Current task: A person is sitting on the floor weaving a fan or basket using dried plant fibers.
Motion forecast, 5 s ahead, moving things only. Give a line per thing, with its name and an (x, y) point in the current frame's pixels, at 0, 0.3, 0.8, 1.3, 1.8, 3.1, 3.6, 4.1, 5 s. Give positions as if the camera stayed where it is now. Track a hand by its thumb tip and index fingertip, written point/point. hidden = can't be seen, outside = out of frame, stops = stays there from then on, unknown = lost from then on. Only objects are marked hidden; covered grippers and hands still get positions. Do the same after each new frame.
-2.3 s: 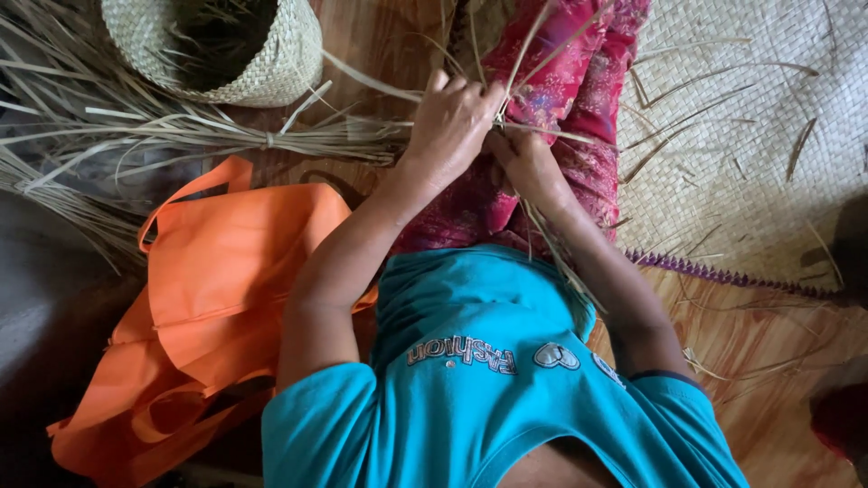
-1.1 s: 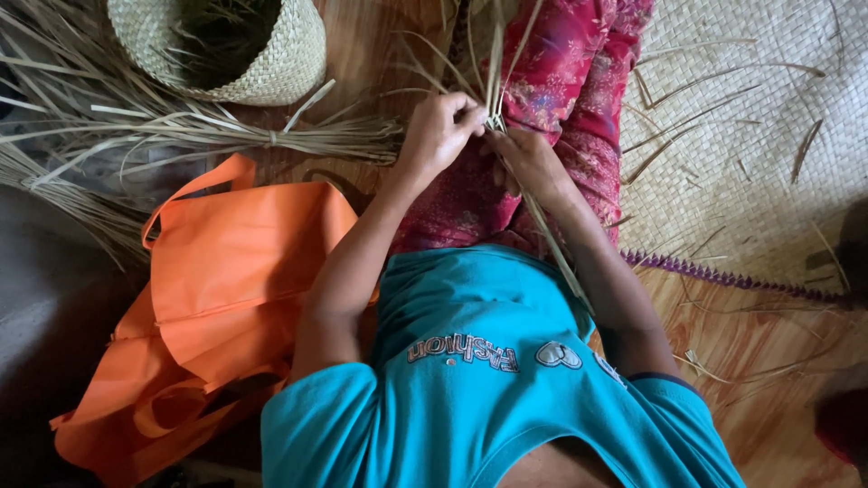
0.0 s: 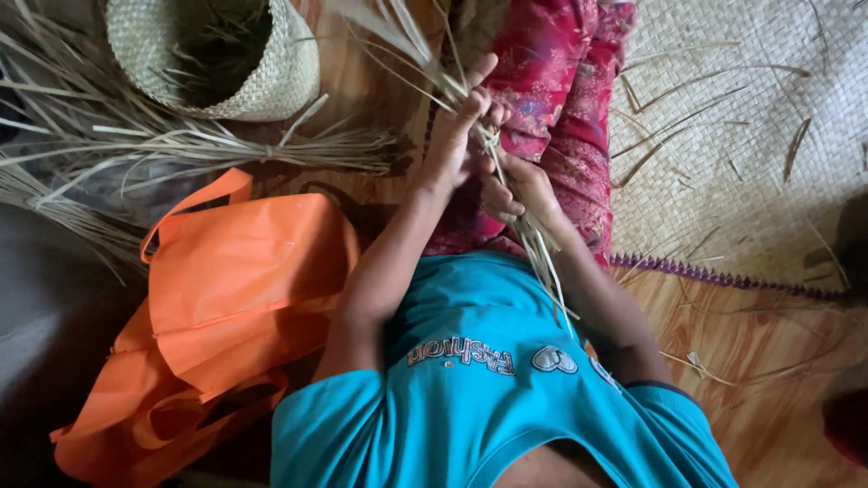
bunch of dried fiber strips being woven: (488, 138) (494, 148) (508, 149) (506, 151) (496, 153) (489, 149) stops
left hand: (473, 105)/(491, 71) (445, 80)/(471, 107) (421, 17)/(421, 4) (492, 141)/(490, 143) (483, 143)/(481, 148) (477, 146)/(476, 138) (479, 133)/(460, 132) (464, 143)/(464, 137) (479, 140)/(476, 139)
right hand: (502, 150)/(491, 168) (510, 157)/(489, 175) (520, 168)/(507, 176) (504, 173)/(498, 189) (489, 177)/(501, 186) (493, 176)/(506, 176) (503, 177)/(504, 146) (498, 176)/(504, 146) (485, 174)/(493, 158)

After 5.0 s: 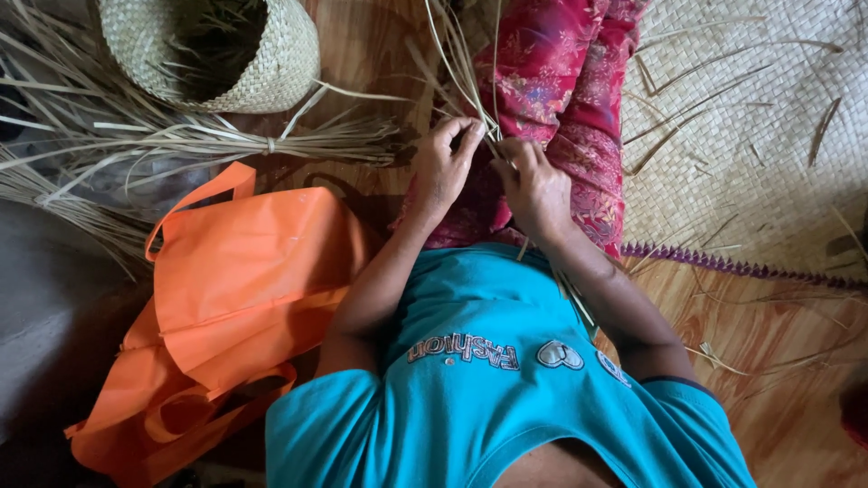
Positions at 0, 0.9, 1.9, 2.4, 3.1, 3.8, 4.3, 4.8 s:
bunch of dried fiber strips being woven: (491, 133) (488, 128) (493, 135) (494, 146) (502, 149) (493, 141) stops
single thin dried fiber strip: (696, 104) (696, 104) (696, 104) (696, 104) (706, 110) (661, 168) (623, 149) (563, 120)
left hand: (484, 128)/(480, 128) (484, 133)/(482, 127) (488, 135)/(485, 128) (494, 148)/(491, 141) (498, 154)/(494, 151) (494, 147)/(489, 140) (501, 144)/(498, 134) (472, 156)/(473, 151)
right hand: (491, 163)/(499, 146) (511, 146)/(514, 129) (496, 175)/(496, 158) (584, 191)/(580, 169) (640, 134)/(640, 134) (680, 146)/(681, 145) (569, 130)/(567, 128) (508, 136)/(504, 131)

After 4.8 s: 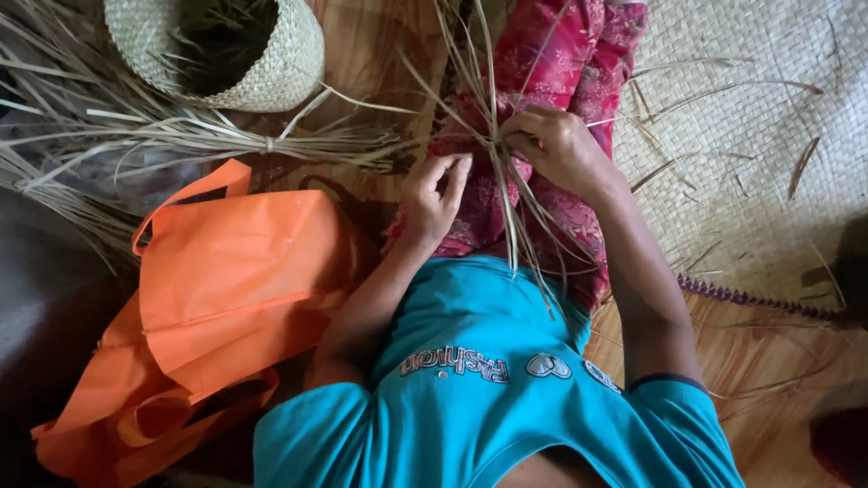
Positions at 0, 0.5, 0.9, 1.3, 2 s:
single thin dried fiber strip: (563, 126) (508, 138) (491, 144) (482, 143) (484, 142)
left hand: (470, 159)/(471, 154) (487, 144)/(479, 142) (483, 150)/(482, 148) (487, 152)/(486, 143) (482, 157)/(481, 143)
right hand: (507, 141)/(502, 136) (504, 141)/(504, 137) (503, 142)/(504, 135) (498, 148)/(493, 137) (488, 149)/(490, 146)

